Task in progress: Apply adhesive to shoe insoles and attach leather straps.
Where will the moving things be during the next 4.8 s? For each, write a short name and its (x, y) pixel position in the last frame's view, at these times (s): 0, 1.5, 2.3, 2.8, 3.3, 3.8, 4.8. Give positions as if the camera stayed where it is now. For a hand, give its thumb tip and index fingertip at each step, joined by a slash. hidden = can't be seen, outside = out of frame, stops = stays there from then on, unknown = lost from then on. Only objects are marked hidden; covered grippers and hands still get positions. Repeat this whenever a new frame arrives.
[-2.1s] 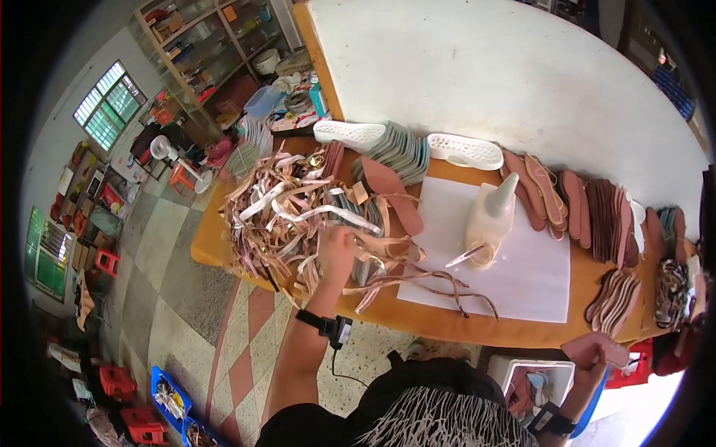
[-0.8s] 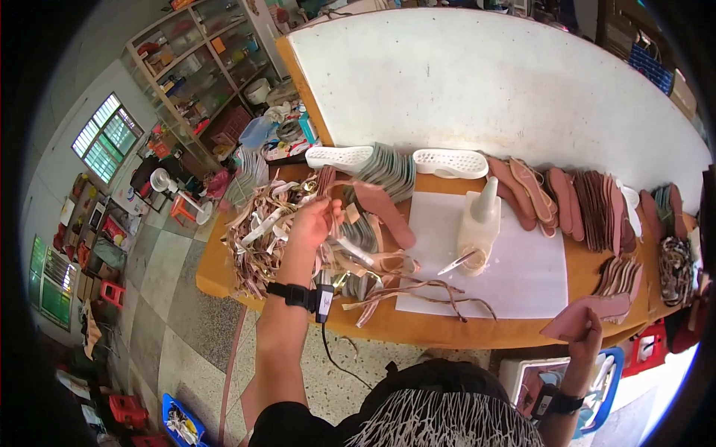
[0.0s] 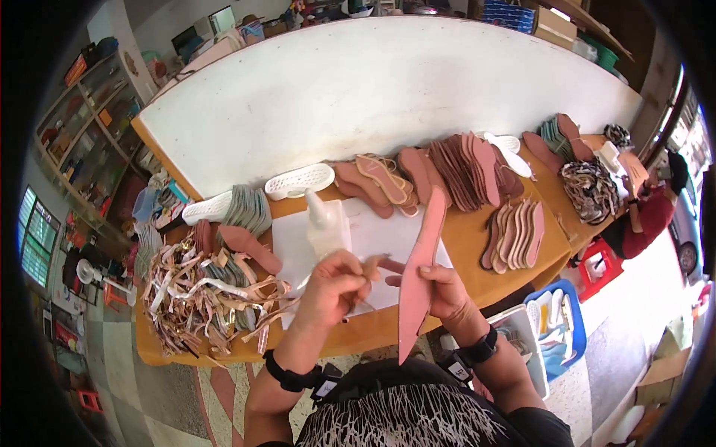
pink pointed insole: (421, 272) (473, 275) (462, 277) (456, 272) (453, 269) (450, 276) (440, 274)
thin brown leather strap: (375, 266) (433, 288) (427, 286) (420, 280) (418, 272) (424, 274) (416, 271)
left hand: (358, 280)/(353, 272) (415, 282)/(421, 287) (416, 296)/(413, 294) (416, 288)/(418, 289) (409, 276)/(406, 273) stops
right hand: (424, 266)/(398, 253) (481, 278)/(461, 277) (458, 299)/(439, 284) (449, 291)/(428, 275) (444, 286)/(430, 272) (441, 288)/(427, 268) (429, 287)/(417, 275)

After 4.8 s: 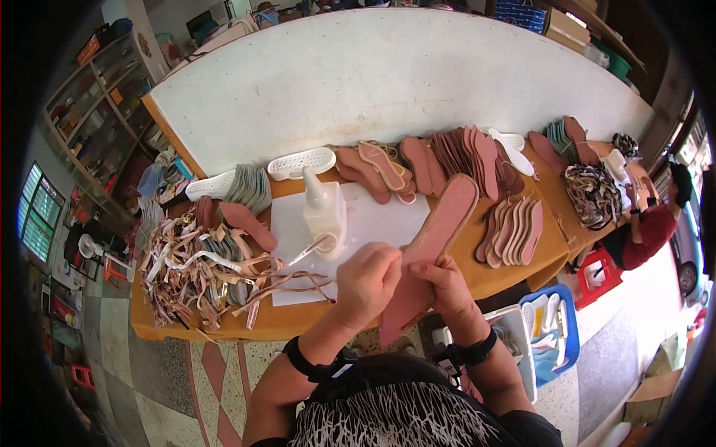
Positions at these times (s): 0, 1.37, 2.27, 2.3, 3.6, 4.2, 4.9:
pink pointed insole: (428, 255) (440, 251) (454, 252) (454, 253) (456, 255) (445, 258) (464, 253)
thin brown leather strap: (405, 249) (408, 251) (417, 247) (417, 247) (421, 247) (429, 243) (423, 253)
left hand: (396, 256)/(394, 254) (391, 258)/(396, 243) (394, 272)/(402, 256) (394, 273)/(402, 256) (412, 258)/(400, 265) (423, 256)/(411, 259) (394, 274)/(397, 268)
right hand: (416, 267)/(406, 254) (429, 240)/(429, 231) (467, 226)/(460, 222) (467, 226)/(460, 222) (469, 232)/(465, 226) (443, 243)/(443, 237) (474, 228)/(472, 222)

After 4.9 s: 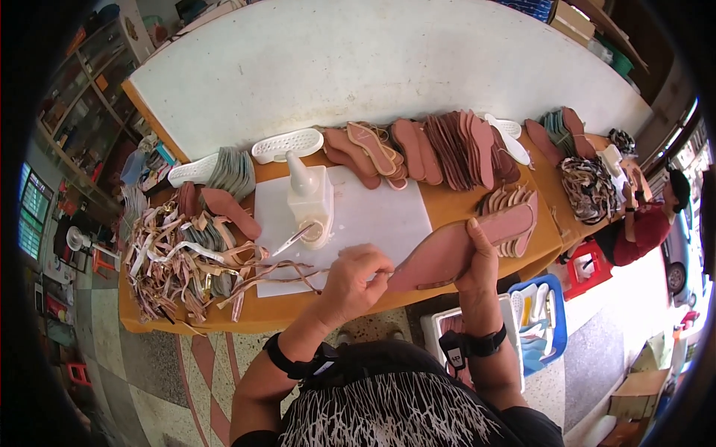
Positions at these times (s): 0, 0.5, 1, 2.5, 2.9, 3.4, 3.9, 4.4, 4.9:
pink pointed insole: (459, 248) (463, 247) (468, 251) (454, 264) (454, 179) (453, 135) (511, 151) (509, 149) (509, 146)
left hand: (384, 272)/(388, 265) (399, 266)/(402, 262) (409, 258)/(408, 266) (354, 260)/(351, 241) (303, 296)/(300, 293) (293, 319)/(292, 321) (291, 308)/(290, 311) (285, 312)/(283, 316) (293, 324)/(291, 327)
right hand: (471, 222)/(468, 215) (477, 222)/(472, 217) (484, 229)/(485, 218) (478, 308)/(476, 298) (468, 219)/(464, 212) (463, 159)/(462, 152) (516, 168)/(515, 162) (518, 171)/(518, 172) (519, 171)/(522, 174)

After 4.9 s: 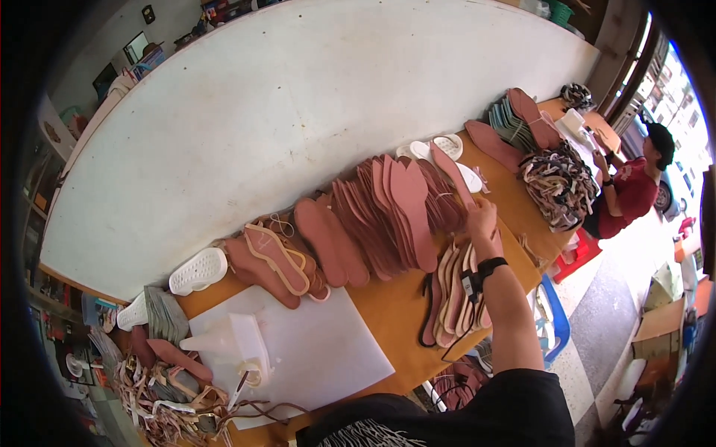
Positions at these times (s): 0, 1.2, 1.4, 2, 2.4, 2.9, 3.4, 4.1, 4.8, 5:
pink pointed insole: (413, 212) (426, 213) (437, 198) (298, 343) (268, 437) (469, 393) (481, 379) (481, 392) (457, 419) (473, 426)
long brown leather strap: (246, 403) (246, 403) (246, 403) (246, 403) (246, 403) (246, 403) (246, 403) (233, 412) (250, 414) (250, 414)
left hand: (281, 435)/(281, 435) (283, 433)/(283, 430) (277, 430)/(278, 426) (260, 408)/(260, 401) (270, 427)/(273, 422) (307, 439)/(306, 431) (284, 418)/(277, 413) (245, 417)/(244, 414) (256, 419)/(254, 416) (241, 399)/(237, 394)
right hand: (471, 205)/(476, 206) (422, 231)/(421, 231) (443, 219)/(433, 222) (355, 363)/(322, 367) (319, 436)/(313, 433) (485, 397)/(478, 394) (495, 378)/(487, 367) (490, 388)/(483, 378) (473, 411)/(467, 399) (484, 420)/(482, 400)

